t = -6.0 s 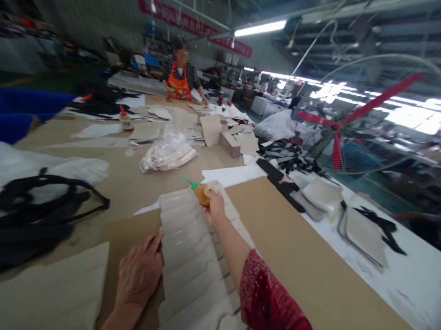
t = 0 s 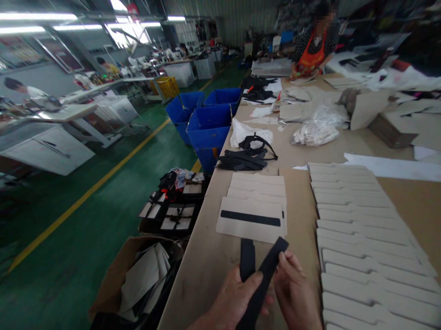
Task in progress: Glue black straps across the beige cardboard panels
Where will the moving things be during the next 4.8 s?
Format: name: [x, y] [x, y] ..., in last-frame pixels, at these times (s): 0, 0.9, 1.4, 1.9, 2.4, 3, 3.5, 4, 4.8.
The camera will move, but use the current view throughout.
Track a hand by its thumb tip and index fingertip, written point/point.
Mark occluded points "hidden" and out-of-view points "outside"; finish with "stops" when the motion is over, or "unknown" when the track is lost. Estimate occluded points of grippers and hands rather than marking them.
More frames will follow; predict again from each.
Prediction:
bunch of black straps: [247, 268] [206, 222] [206, 221] [208, 220] [202, 220] [203, 220] [203, 219] [206, 222] [202, 228]
black strap: [264, 280] [225, 192] [226, 193] [228, 190] [237, 188] [242, 186] [240, 186] [242, 186] [241, 196]
left hand: [264, 269]/[265, 274] [221, 217]/[226, 213] [219, 218]/[226, 214] [218, 220]/[225, 217] [215, 221]/[225, 215] [215, 220]/[224, 213] [218, 218]/[227, 206] [221, 216]/[232, 204] [215, 226]/[226, 212]
right hand: [282, 252]/[282, 256] [229, 201]/[230, 203] [230, 202]/[229, 202] [230, 202]/[230, 202] [274, 209]/[273, 208] [276, 204]/[279, 205] [276, 209]/[273, 208] [268, 214]/[255, 204] [280, 222]/[272, 213]

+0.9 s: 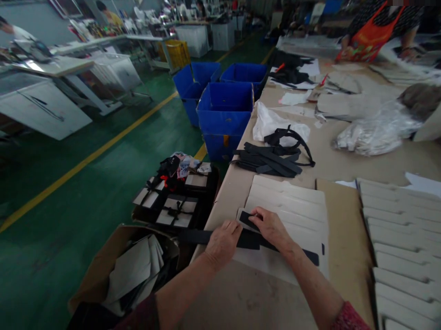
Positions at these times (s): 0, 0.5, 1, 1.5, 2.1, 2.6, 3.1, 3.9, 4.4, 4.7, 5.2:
bunch of black straps: [215, 238] [215, 237] [218, 236] [210, 234] [211, 235] [212, 234] [216, 239] [209, 246] [209, 304] [226, 254] [213, 308]
black strap: [279, 238] [275, 234] [276, 227] [284, 223] [287, 219] [284, 218] [288, 219] [286, 236] [284, 318] outside outside
beige cardboard panel with black stripe: [281, 251] [281, 251] [281, 251] [281, 251] [281, 251] [281, 251] [281, 251] [274, 260] [267, 329] outside outside
beige cardboard panel with black stripe: [285, 215] [285, 215] [285, 215] [285, 215] [285, 215] [285, 215] [285, 215] [285, 215] [285, 215] [281, 238] [274, 278]
left hand: [236, 236]/[242, 229] [234, 237]/[242, 231] [232, 239]/[241, 235] [228, 238]/[240, 230] [227, 236]/[239, 228] [231, 234]/[244, 219] [235, 232]/[250, 217] [227, 246]/[242, 227] [205, 298]/[229, 278] [237, 246]/[248, 228] [216, 300]/[234, 267]
right hand: [251, 217]/[250, 219] [249, 216]/[248, 216] [249, 215]/[249, 216] [313, 239]/[309, 236] [314, 232]/[316, 232] [312, 237]/[306, 234] [302, 244]/[282, 224] [318, 259]/[306, 241] [323, 320]/[314, 298] [312, 265]/[317, 251] [305, 319]/[313, 297]

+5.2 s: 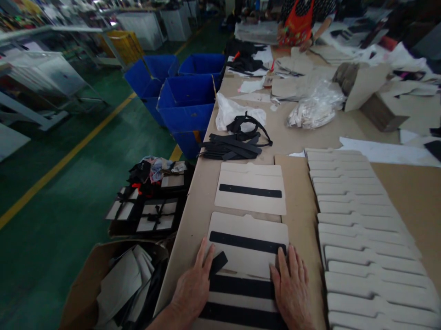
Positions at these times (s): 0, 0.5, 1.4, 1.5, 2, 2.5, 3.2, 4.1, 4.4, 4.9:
bunch of black straps: [196, 286] [206, 287] [218, 287] [211, 287] [212, 289] [213, 292] [168, 301] [186, 264] stops
black strap: hidden hidden [223, 277] [225, 273] [218, 279] [221, 279] [264, 250] [247, 238] [247, 237] [247, 232]
left hand: [199, 279]/[213, 248] [235, 259]/[235, 272] [247, 265]/[245, 270] [242, 273]/[240, 277] [229, 253]/[233, 266] [237, 262]/[239, 284] [209, 280]/[213, 285] [209, 245]/[216, 240] stops
right hand: [273, 269]/[279, 251] [247, 253]/[243, 239] [244, 256]/[242, 264] [249, 253]/[249, 260] [233, 251]/[233, 235] [239, 257]/[242, 252] [250, 224]/[252, 225] [220, 222]/[222, 222] [220, 222]/[222, 223] [229, 226]/[230, 222]

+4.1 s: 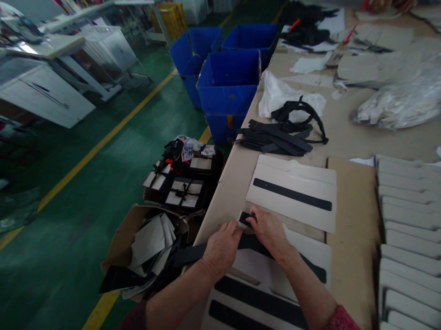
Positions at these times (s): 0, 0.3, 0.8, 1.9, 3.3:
bunch of black straps: [210, 249] [211, 250] [211, 248] [213, 246] [219, 244]
black strap: [279, 244] [279, 243] [279, 237] [280, 231] [278, 230]
left hand: [235, 238]/[242, 235] [235, 238]/[242, 235] [232, 237]/[242, 235] [230, 237]/[241, 235] [240, 236]/[259, 223]
right hand: [249, 217]/[251, 218] [249, 218]/[251, 219] [260, 225]/[261, 220] [319, 243]/[321, 244] [323, 261]/[313, 240]

